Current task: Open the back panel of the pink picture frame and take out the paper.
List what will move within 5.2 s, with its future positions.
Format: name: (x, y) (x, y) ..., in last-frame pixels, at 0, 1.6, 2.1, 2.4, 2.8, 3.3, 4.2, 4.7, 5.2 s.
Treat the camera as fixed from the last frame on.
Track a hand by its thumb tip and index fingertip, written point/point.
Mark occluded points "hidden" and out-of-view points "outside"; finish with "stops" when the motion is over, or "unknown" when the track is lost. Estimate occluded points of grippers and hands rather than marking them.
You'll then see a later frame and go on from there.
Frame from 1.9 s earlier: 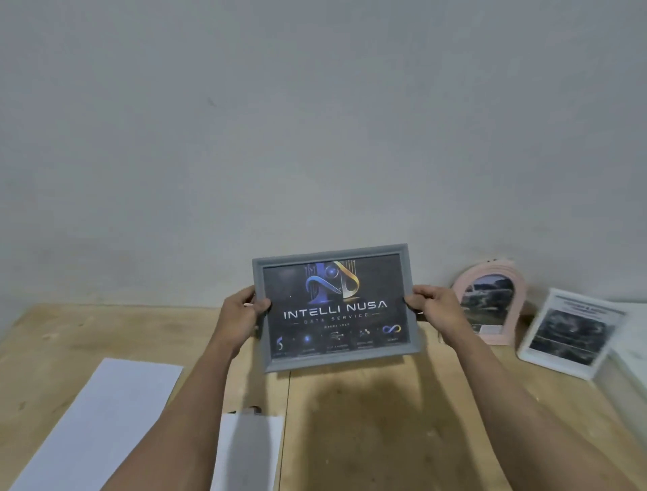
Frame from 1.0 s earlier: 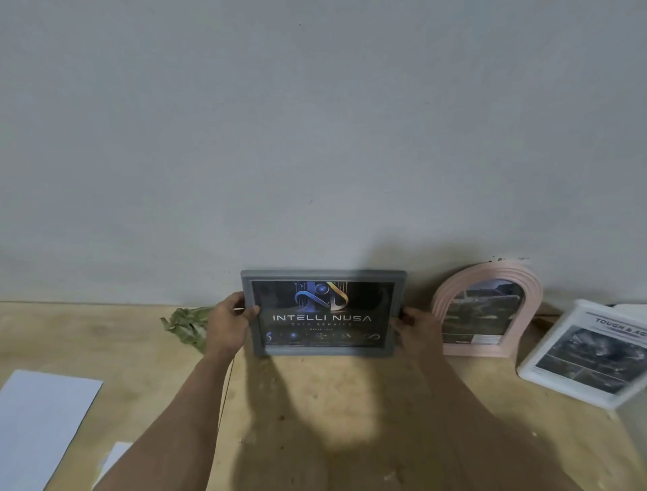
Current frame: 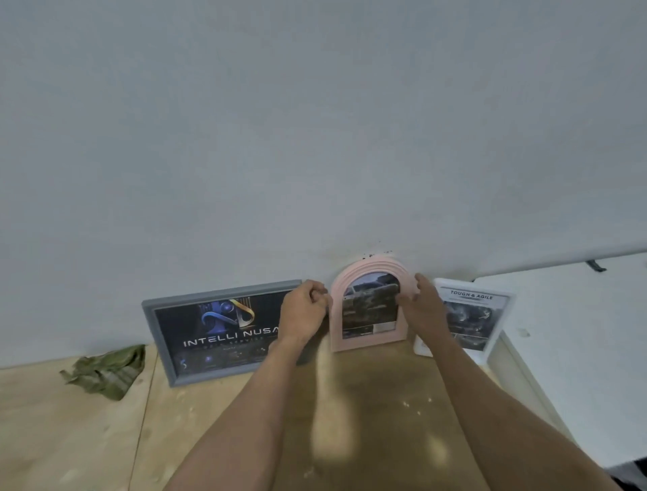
pink arched picture frame: (371, 304) (272, 468) (277, 481) (288, 480) outside outside outside stops
brown arched back panel: hidden (260, 480) outside outside outside outside (269, 489) (434, 460) (438, 468)
printed car interior brochure paper: (370, 305) hidden hidden (328, 460) outside outside outside stops
left hand: (325, 296)/(326, 291) (180, 484)/(207, 478) outside outside outside outside outside (362, 478)/(371, 474) (349, 457)/(353, 461)
right hand: (401, 292)/(413, 276) (334, 465)/(323, 476) (333, 482)/outside (335, 488)/outside outside outside (364, 479)/(349, 483) (499, 477)/(493, 472) (481, 470)/(473, 453)

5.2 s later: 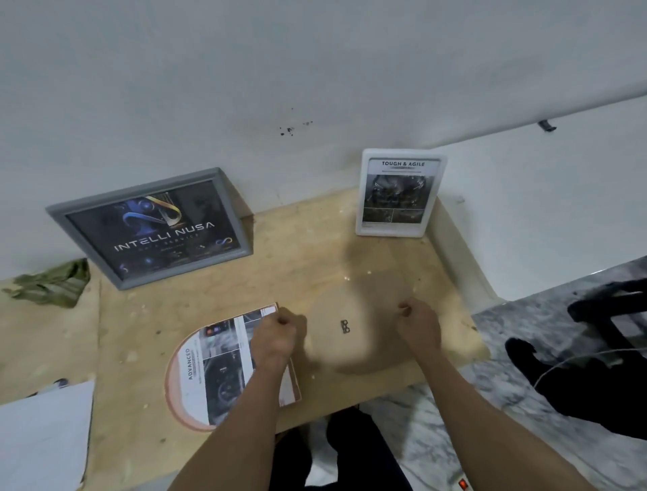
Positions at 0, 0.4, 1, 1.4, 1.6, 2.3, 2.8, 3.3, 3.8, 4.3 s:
printed car interior brochure paper: (231, 368) (234, 369) (234, 370) (233, 362) (209, 357) outside outside stops
truck photo with white back: (45, 439) (45, 439) (45, 439) (45, 439) (45, 439) (45, 439) (45, 439) (42, 448) (30, 452) (109, 357)
left hand: (286, 322)/(292, 326) (185, 374)/(179, 380) (174, 384)/(177, 384) (176, 392)/(181, 388) (145, 404)/(148, 400) outside outside outside outside (32, 435)/(18, 442)
right hand: (403, 317)/(399, 307) (273, 354)/(279, 350) (272, 366)/(280, 363) (279, 359)/(277, 361) (253, 346)/(254, 349) outside outside (20, 409)/(26, 401) (37, 394)/(37, 397) (132, 330)/(141, 331)

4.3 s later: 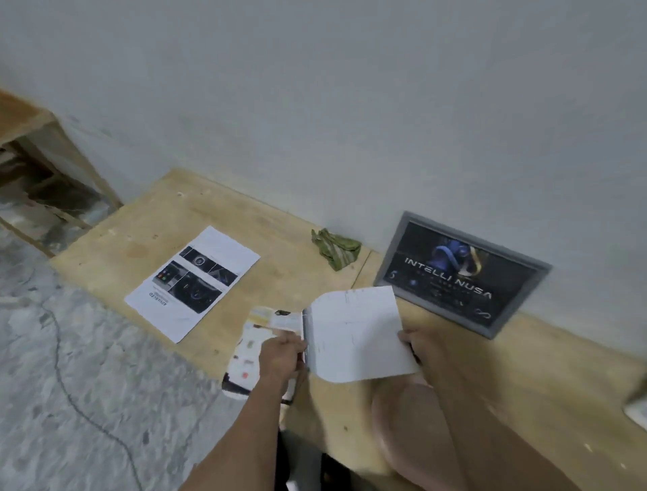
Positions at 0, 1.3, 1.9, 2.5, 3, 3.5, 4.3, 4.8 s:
pink arched picture frame: (417, 430) (417, 430) (417, 430) (417, 430) (417, 430) (417, 430) (429, 409) (429, 391)
brown arched back panel: outside outside outside outside (462, 435) (440, 439) (443, 417) (440, 401)
truck photo with white back: (357, 334) (444, 440) (436, 431) (436, 431) (436, 431) hidden hidden hidden
left hand: (303, 349)/(302, 349) (396, 386)/(404, 394) (550, 459)/(539, 466) (525, 444)/(521, 450) (408, 397)/(411, 396) (381, 401)/(389, 397) (387, 393)/(388, 392) (400, 408)/(395, 369)
right hand: (398, 335)/(396, 338) (507, 461)/(501, 457) outside outside (531, 483)/(532, 479) (508, 485)/(502, 477) (485, 468)/(494, 444) (474, 453)/(488, 437)

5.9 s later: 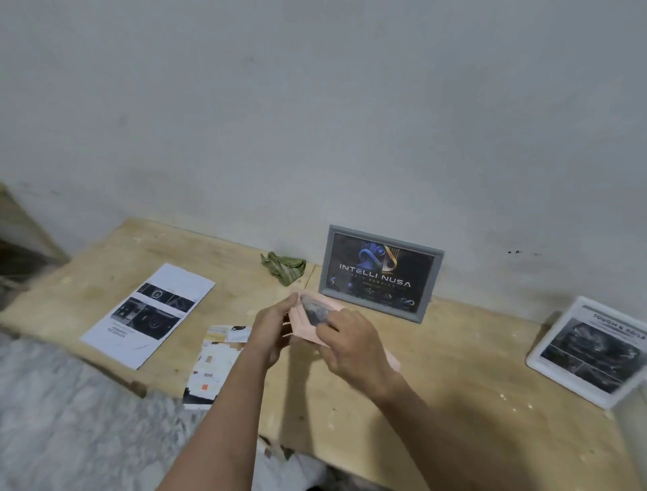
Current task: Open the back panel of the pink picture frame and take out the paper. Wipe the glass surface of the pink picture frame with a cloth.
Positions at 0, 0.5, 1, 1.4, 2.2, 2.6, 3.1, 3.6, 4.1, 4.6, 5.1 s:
pink arched picture frame: (326, 324) (232, 355) (189, 333) (199, 295) (231, 272) (205, 282) (183, 276) (167, 285) (128, 283) (114, 282) (137, 277)
truck photo with white back: (317, 311) (233, 348) (193, 329) (199, 294) (231, 274) (203, 277) (185, 263) (170, 281) (132, 277) (118, 279) (135, 283)
green cloth: (283, 267) (283, 267) (283, 267) (280, 265) (234, 253) (238, 296) (175, 296) (223, 292) (150, 338) (200, 274) (177, 232)
left hand: (296, 296)/(305, 309) (178, 377)/(194, 371) (137, 346)/(150, 343) (156, 298)/(162, 312) (193, 269)/(201, 269) (160, 277)/(171, 274) (132, 285)/(143, 279) (104, 279)/(125, 278) (65, 277)/(78, 275) (43, 277)/(63, 274) (72, 259)/(85, 255)
right hand: (318, 343)/(324, 335) (274, 320)/(270, 345) (232, 307)/(229, 332) (261, 270)/(276, 264) (246, 243)/(229, 235) (219, 287)/(204, 275) (126, 311)/(123, 282) (194, 303)/(172, 285) (109, 349)/(84, 337) (169, 282)/(151, 267) (137, 242)/(110, 208)

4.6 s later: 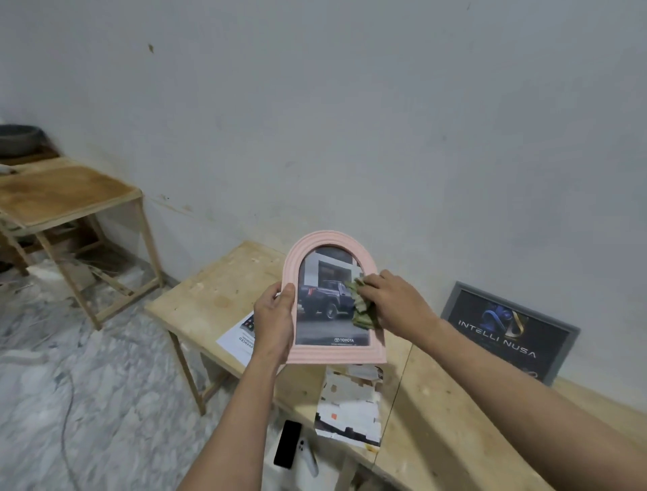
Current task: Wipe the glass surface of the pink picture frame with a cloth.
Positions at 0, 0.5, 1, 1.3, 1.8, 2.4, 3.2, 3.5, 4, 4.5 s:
pink arched picture frame: (333, 299) (365, 298) (356, 310) (359, 307) (337, 289) (332, 272) (321, 264) (332, 266) (316, 264) (332, 252)
truck photo with white back: (331, 297) (356, 303) (346, 316) (343, 316) (329, 292) (329, 275) (320, 262) (325, 267) (315, 257) (332, 247)
green cloth: (362, 305) (361, 263) (353, 284) (343, 269) (334, 244) (323, 217) (271, 322) (325, 199) (316, 301) (320, 289)
left hand: (291, 284)/(298, 284) (323, 274)/(332, 272) (314, 283)/(323, 282) (316, 285)/(328, 283) (291, 270)/(302, 273) (282, 257)/(294, 261) (274, 248)/(284, 251) (279, 243)/(291, 251) (269, 247)/(280, 262) (286, 240)/(294, 256)
right hand: (377, 308)/(362, 292) (374, 269)/(361, 238) (367, 270)/(363, 241) (332, 284)/(351, 251) (354, 262)/(333, 236) (341, 233)/(329, 208) (293, 329)/(274, 315) (339, 219)/(322, 194) (332, 294)/(314, 287) (334, 312)/(320, 292)

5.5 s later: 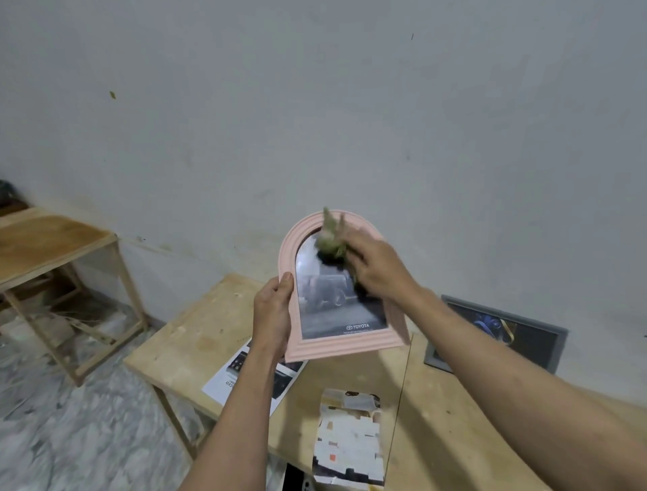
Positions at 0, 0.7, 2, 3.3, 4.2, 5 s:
pink arched picture frame: (341, 288) (357, 286) (351, 317) outside (642, 377) (628, 378)
truck photo with white back: (337, 289) (356, 282) (351, 314) outside (641, 376) (628, 379)
green cloth: (331, 239) (329, 330) (380, 326) (388, 333) stops
left hand: (288, 272)/(297, 293) (321, 279)/(326, 293) (325, 305)/(331, 315) (600, 326)/(599, 329) (604, 359)/(593, 366) (586, 363)/(575, 360)
right hand: (348, 254)/(330, 237) (348, 330)/(334, 324) (386, 331)/(377, 323) outside outside outside

